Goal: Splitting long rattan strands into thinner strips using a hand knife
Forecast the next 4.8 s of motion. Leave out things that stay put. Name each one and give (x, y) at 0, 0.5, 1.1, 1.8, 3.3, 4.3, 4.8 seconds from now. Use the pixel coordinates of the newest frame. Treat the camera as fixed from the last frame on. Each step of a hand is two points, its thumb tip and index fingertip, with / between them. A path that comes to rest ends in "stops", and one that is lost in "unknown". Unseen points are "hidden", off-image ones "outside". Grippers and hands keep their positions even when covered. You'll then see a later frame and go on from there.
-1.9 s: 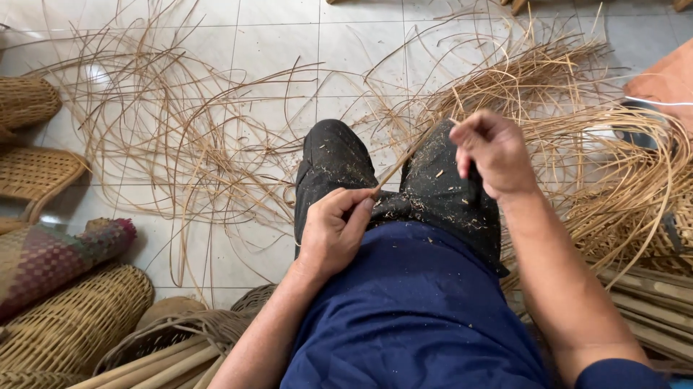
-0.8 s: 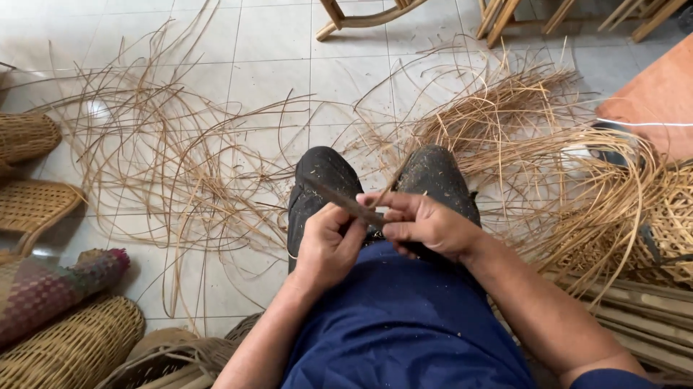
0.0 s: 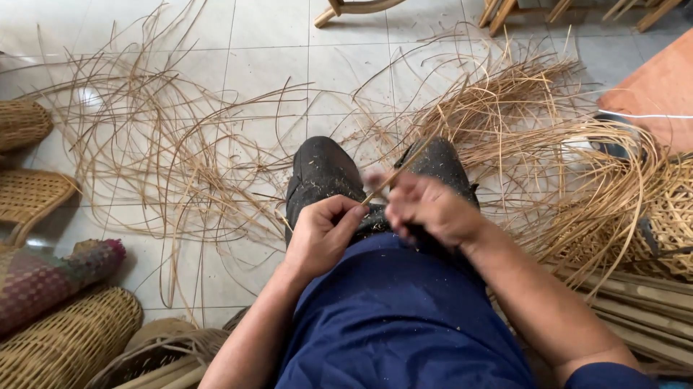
hand knife with dark handle: (384, 189) (354, 200) (390, 155) (350, 208) (343, 213) (343, 224) (350, 209)
left hand: (360, 213)/(365, 221) (361, 222)/(362, 233) (358, 225)/(360, 231) (359, 221)/(366, 217) (367, 220)/(369, 224) (373, 237)/(372, 206) (365, 224)/(370, 232)
right hand: (394, 206)/(373, 175) (396, 216)/(376, 192) (409, 191)/(391, 161) (390, 221)/(367, 193) (372, 230)/(372, 163) (375, 235)/(358, 192) (378, 227)/(368, 179)

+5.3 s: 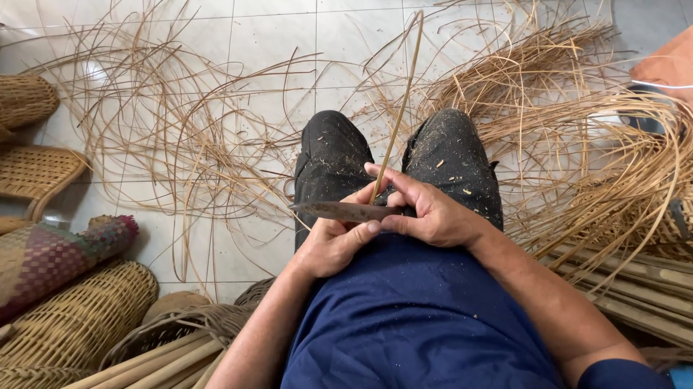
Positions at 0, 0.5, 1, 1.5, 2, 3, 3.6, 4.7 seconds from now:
hand knife with dark handle: (353, 212) (346, 204) (351, 203) (369, 180) (358, 195) (474, 143) (439, 150) (475, 105)
long rattan strand: (383, 168) (379, 169) (383, 168) (379, 161) (380, 166) (397, 165) (390, 170) (440, 165)
left hand: (381, 229)/(385, 182) (369, 215)/(377, 192) (371, 214)/(387, 216) (358, 203)/(373, 202) (358, 214)/(371, 221) (359, 215)/(372, 206) (359, 210)/(373, 200) (418, 188)/(425, 186)
right hand: (386, 221)/(370, 165) (378, 218)/(378, 150) (381, 218)/(375, 154) (393, 201)/(399, 141) (384, 212)/(367, 181) (454, 128)/(445, 113) (441, 160)/(426, 139) (479, 143)/(451, 107)

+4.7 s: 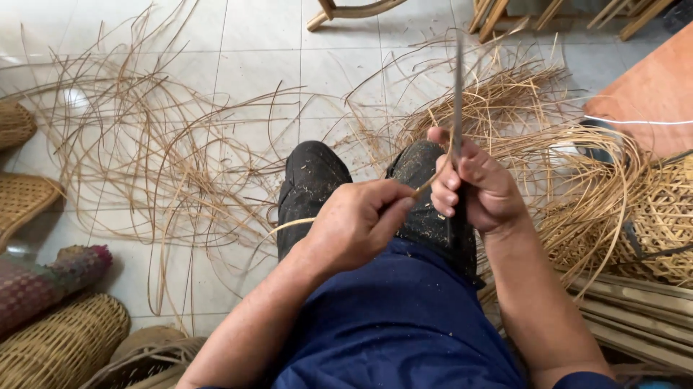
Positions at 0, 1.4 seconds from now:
hand knife with dark handle: (457, 130) (368, 205)
long rattan strand: (426, 185) (388, 183)
left hand: (404, 206)/(411, 204) (367, 215)/(376, 217)
right hand: (461, 165)/(435, 131) (393, 218)/(374, 182)

